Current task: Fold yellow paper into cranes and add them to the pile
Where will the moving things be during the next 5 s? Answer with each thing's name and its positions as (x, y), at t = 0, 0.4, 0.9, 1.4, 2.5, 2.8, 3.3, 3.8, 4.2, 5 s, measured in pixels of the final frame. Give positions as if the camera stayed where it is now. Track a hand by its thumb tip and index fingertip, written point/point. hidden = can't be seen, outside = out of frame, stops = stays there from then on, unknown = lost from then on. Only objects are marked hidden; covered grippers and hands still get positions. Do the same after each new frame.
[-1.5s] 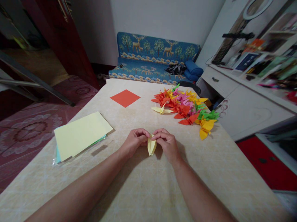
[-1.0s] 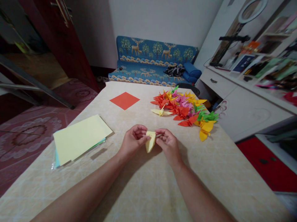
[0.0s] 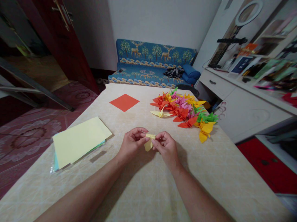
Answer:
pale yellow partly folded origami paper: (149, 142) (153, 139) (150, 138) (150, 138) (152, 148) (150, 150) (149, 152) (149, 154) (149, 154) (150, 148)
left hand: (151, 138)/(148, 133) (153, 138)/(152, 136) (151, 135)/(155, 140) (153, 139)/(154, 133) (153, 140)/(152, 141) (152, 141)/(151, 143) (150, 144)/(150, 145) (148, 146)/(150, 146) (151, 146)/(151, 146) (152, 143)/(150, 136)
right hand: (153, 140)/(156, 140) (156, 137)/(159, 140) (156, 138)/(157, 138) (155, 141)/(158, 131) (155, 141)/(154, 139) (155, 143)/(152, 142) (156, 145)/(152, 146) (156, 145)/(152, 148) (156, 145)/(152, 147) (153, 142)/(153, 141)

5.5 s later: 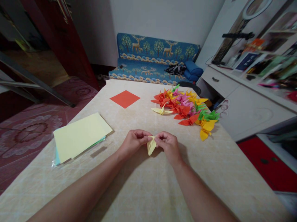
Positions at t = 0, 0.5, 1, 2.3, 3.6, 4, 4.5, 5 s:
pale yellow partly folded origami paper: (151, 145) (153, 136) (151, 136) (157, 142) (152, 131) stops
left hand: (153, 138)/(153, 138) (153, 135)/(152, 135) (154, 136)/(152, 136) (158, 141)/(158, 142) (154, 135)/(153, 132) stops
right hand: (155, 138)/(156, 140) (153, 136)/(159, 139) (156, 135)/(155, 140) (155, 135)/(158, 140) (158, 135)/(157, 134) (157, 135)/(155, 132) (155, 136)/(153, 137) (155, 136)/(153, 138)

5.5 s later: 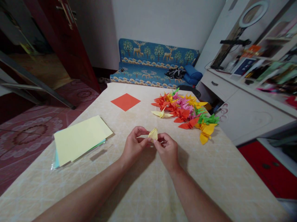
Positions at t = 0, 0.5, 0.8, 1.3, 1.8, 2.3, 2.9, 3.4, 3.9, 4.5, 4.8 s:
left hand: (153, 138)/(146, 132) (152, 139)/(152, 137) (153, 140)/(152, 133) (151, 137)/(153, 136) (152, 137)/(154, 140) (152, 140)/(151, 140) (153, 140)/(154, 139) (152, 138)/(153, 137) (152, 141)/(154, 140) (154, 140)/(149, 129) (151, 141)/(154, 139)

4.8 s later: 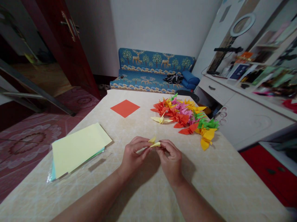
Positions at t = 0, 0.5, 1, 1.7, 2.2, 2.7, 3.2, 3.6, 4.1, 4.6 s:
pale yellow partly folded origami paper: (155, 143) (155, 144) (156, 144) (155, 145) (155, 145) (153, 146) (157, 151) (156, 151) (158, 151) hidden
left hand: (151, 149)/(154, 146) (153, 150)/(153, 142) (154, 148)/(157, 146) (158, 152)/(156, 147) (154, 149)/(154, 149) (153, 147)/(150, 147) (160, 155)/(156, 160) (159, 155)/(153, 166) (160, 166)/(163, 159) (159, 164)/(165, 160)
right hand: (158, 147)/(156, 146) (158, 147)/(156, 147) (158, 145)/(157, 145) (157, 146)/(157, 146) (155, 148)/(155, 148) (154, 147)/(153, 148) (157, 147)/(158, 152) (157, 143)/(158, 143) (159, 142)/(159, 143) (147, 138)/(150, 128)

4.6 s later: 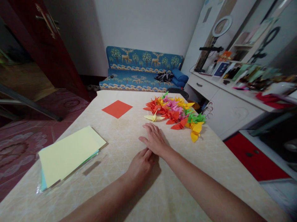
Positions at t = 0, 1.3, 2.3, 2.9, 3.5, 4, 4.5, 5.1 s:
pale yellow partly folded origami paper: hidden hidden (153, 149) (153, 150) (153, 146) (151, 145) (147, 141) (146, 142)
left hand: (154, 159)/(159, 155) (150, 163)/(156, 156) (154, 164)/(155, 161) (153, 167)/(155, 156) (145, 147)/(143, 153) (150, 149)/(143, 136) (148, 142)/(147, 144) (145, 141)/(146, 140)
right hand: (141, 137)/(144, 126) (139, 137)/(141, 132) (142, 131)/(142, 134) (143, 134)/(144, 137) (155, 136)/(157, 134) (152, 141)/(155, 136) (150, 143)/(152, 140) (150, 144)/(149, 145)

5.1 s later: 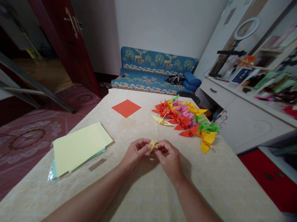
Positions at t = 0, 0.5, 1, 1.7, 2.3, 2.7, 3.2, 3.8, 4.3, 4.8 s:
left hand: (152, 145)/(153, 144) (150, 143)/(150, 148) (149, 146)/(151, 146) (152, 145)/(151, 148) (154, 148)/(151, 145) (155, 151)/(150, 143) (154, 148)/(150, 143) (156, 150)/(158, 148) (156, 153)/(156, 148) (155, 149)/(152, 153)
right hand: (156, 149)/(156, 150) (158, 152)/(153, 153) (158, 153)/(152, 154) (157, 154)/(152, 157) (152, 150)/(153, 147) (152, 150)/(155, 150) (153, 149)/(156, 153) (154, 146)/(155, 151) (159, 144)/(159, 152) (156, 146)/(156, 151)

